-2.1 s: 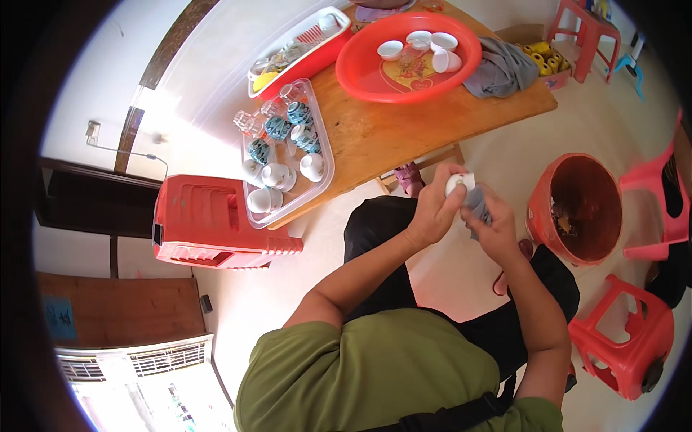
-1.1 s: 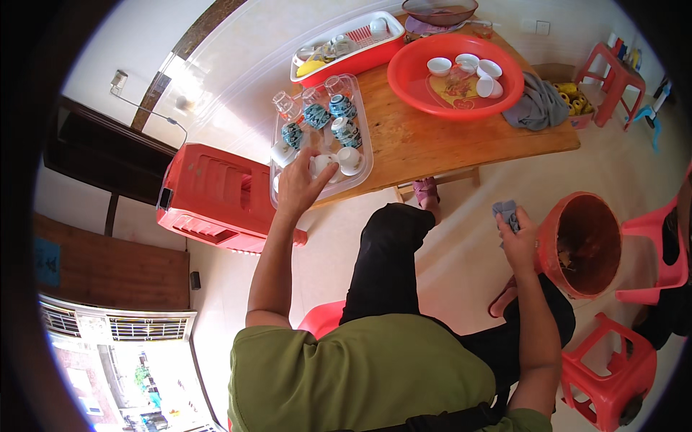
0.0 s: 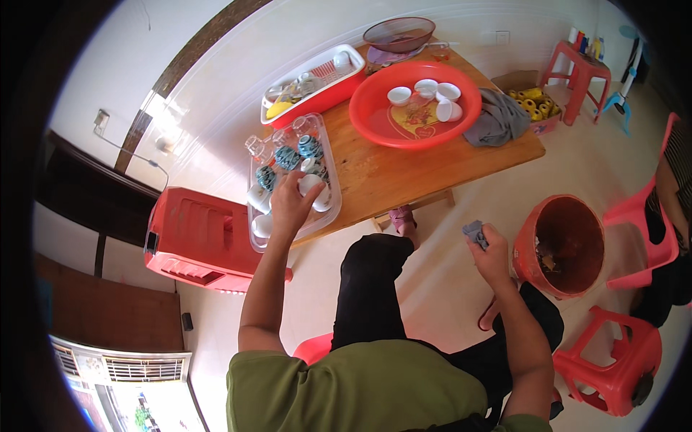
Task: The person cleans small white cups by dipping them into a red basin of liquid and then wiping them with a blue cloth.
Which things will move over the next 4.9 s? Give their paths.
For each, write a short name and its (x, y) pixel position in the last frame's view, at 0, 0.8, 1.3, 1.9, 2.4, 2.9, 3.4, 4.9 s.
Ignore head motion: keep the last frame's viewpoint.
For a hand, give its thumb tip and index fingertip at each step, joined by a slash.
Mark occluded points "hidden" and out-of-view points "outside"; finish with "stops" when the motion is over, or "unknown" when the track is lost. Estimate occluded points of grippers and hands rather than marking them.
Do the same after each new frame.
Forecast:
blue-grey wiping cloth: (475, 233) (467, 235) (469, 235) (461, 236) stops
small white cup: (399, 96) (399, 96) (398, 94) (395, 117) (396, 114) (396, 120) (390, 119) (384, 119)
left hand: (321, 186)/(304, 178) (336, 154)/(324, 139) (399, 104)/(400, 98) (397, 115)/(393, 110) (393, 114)/(391, 106) (397, 113)/(398, 106) (388, 118)/(398, 107) (385, 109)/(379, 107)

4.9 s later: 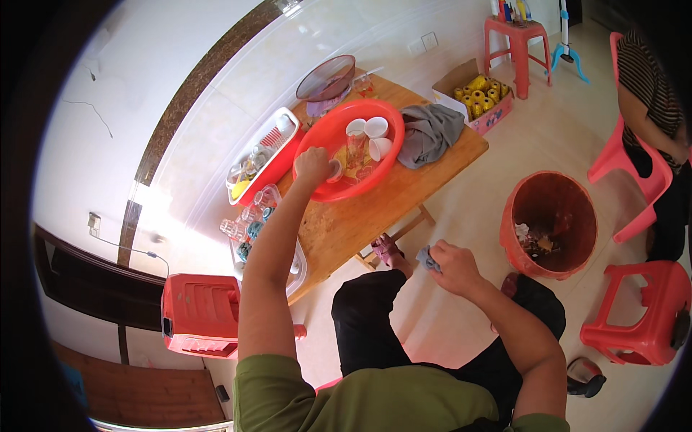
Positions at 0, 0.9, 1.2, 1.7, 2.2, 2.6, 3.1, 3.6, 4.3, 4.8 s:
small white cup: (332, 171) (333, 171) (335, 171) (331, 164) (334, 172) (331, 170) (337, 180) (327, 160) (336, 158) (330, 155)
left hand: (329, 161)/(324, 161) (330, 164)/(328, 164) (328, 165)/(324, 166) (327, 158)/(319, 156) (333, 167)/(333, 164) (325, 164)/(322, 158) (331, 175)/(332, 174) (328, 158)/(336, 149) (342, 173)/(343, 149) (332, 173)/(338, 142)

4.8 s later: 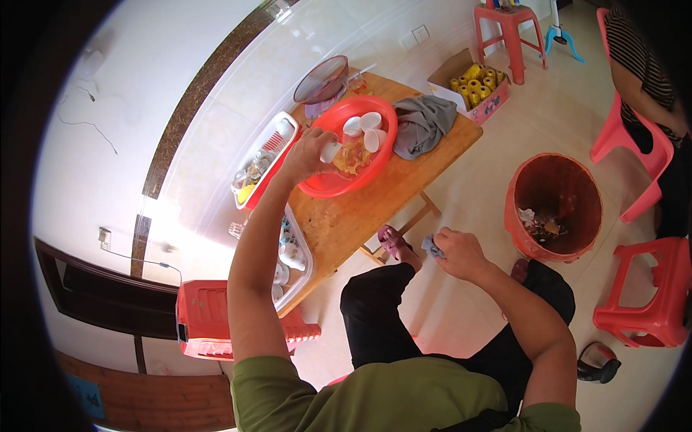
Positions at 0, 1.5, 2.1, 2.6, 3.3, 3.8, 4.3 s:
blue-grey wiping cloth: (431, 246) (432, 243) (447, 191) (462, 189) (455, 196) (464, 203) (432, 220)
small white cup: (330, 152) (318, 146) (430, 191) (454, 208) (445, 217) (433, 220) (435, 225)
left hand: (333, 170)/(336, 140) (325, 155)/(314, 137) (415, 177)/(442, 176) (447, 201)/(455, 195) (441, 207)/(452, 198) (425, 208)/(432, 200) (446, 223)/(449, 224)
right hand: (438, 255)/(440, 246) (437, 253)/(441, 243) (441, 213)/(450, 181) (474, 189)/(456, 187) (464, 202)/(456, 195) (480, 187)/(456, 183) (438, 227)/(440, 214)

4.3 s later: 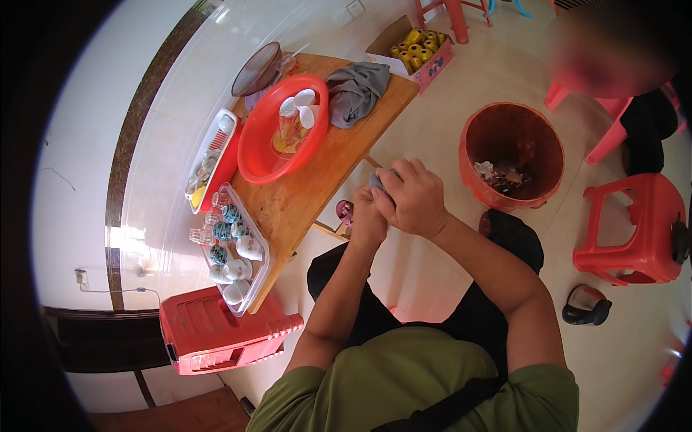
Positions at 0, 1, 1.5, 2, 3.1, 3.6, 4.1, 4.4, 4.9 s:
blue-grey wiping cloth: (376, 183) (410, 207) (378, 184) (411, 212) (408, 177) (376, 209) (370, 214) (385, 173) (386, 216)
small white cup: (385, 189) (392, 198) (393, 198) (394, 199) (365, 187) (365, 195) (362, 205) (366, 203) (377, 214)
left hand: (393, 184)/(397, 184) (380, 190)/(382, 184) (386, 186)/(389, 181) (382, 190)/(386, 181) (357, 192)/(359, 175) (353, 184)/(364, 185) (345, 182)/(368, 192) (350, 184)/(367, 194) (370, 187)/(387, 202)
right hand: (383, 188)/(384, 174) (395, 171)/(404, 188) (374, 195)/(379, 174) (392, 174)/(389, 199) (411, 153)/(402, 163) (369, 223)/(369, 214) (384, 221)/(378, 215) (392, 187)/(378, 166) (385, 204)/(387, 196)

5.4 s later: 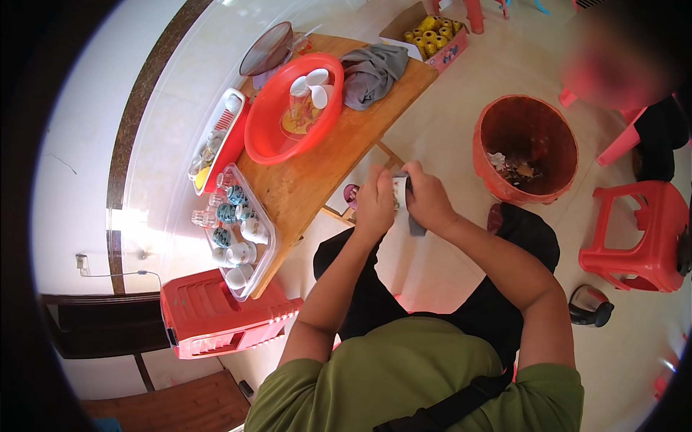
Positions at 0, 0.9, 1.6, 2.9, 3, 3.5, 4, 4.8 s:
blue-grey wiping cloth: (414, 219) (412, 225) (403, 192) (416, 225) (415, 224) (406, 187) (392, 208) (415, 164)
small white cup: (399, 193) (405, 192) (397, 191) (398, 193) (397, 191) (364, 181) (384, 183) (381, 179)
left hand: (386, 170)/(393, 179) (394, 175)/(391, 164) (393, 172)/(401, 175) (400, 185)/(392, 159) (398, 183)/(393, 160) (343, 167)/(370, 167) (373, 170)/(388, 178) (375, 182)/(383, 183)
right hand: (401, 188)/(405, 181) (398, 183)/(400, 182) (403, 183)/(403, 174) (396, 192)/(395, 184) (398, 190)/(398, 181) (400, 177)/(396, 171) (391, 197)/(386, 188) (418, 149)/(413, 149)

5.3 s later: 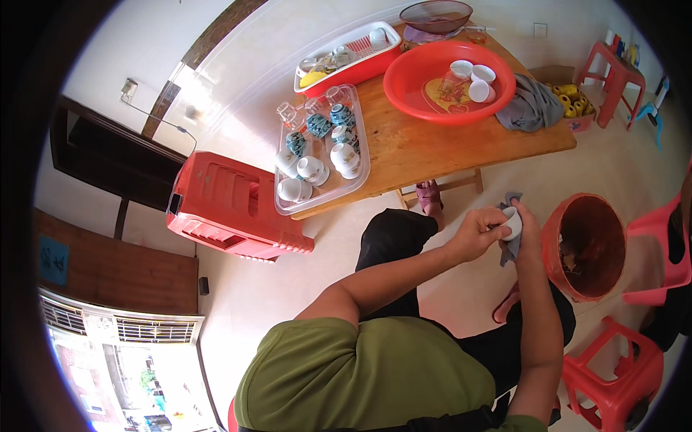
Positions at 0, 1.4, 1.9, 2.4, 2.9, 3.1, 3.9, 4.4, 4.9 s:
blue-grey wiping cloth: (509, 240) (503, 229) (495, 226) (498, 226) (490, 221) (498, 220) stops
small white cup: (510, 224) (433, 205) (328, 175) (327, 175) hidden hidden hidden hidden hidden
small white cup: (481, 92) (481, 92) (481, 92) (481, 92) (481, 92) (481, 92) (458, 106) (446, 101) (436, 96)
left hand: (509, 228)/(512, 230) (436, 219)/(431, 182) (333, 178)/(321, 164) (336, 180)/(330, 167) (444, 91)/(442, 82) (481, 92)/(492, 81) (459, 108)/(456, 106) (440, 98)/(439, 93) (431, 95)/(426, 91)
right hand: (519, 199)/(509, 210) (499, 217)/(498, 208) (492, 215)/(492, 210) (494, 214)/(495, 212) (503, 202)/(486, 209) (509, 201)/(495, 208) (507, 199)/(497, 201) stops

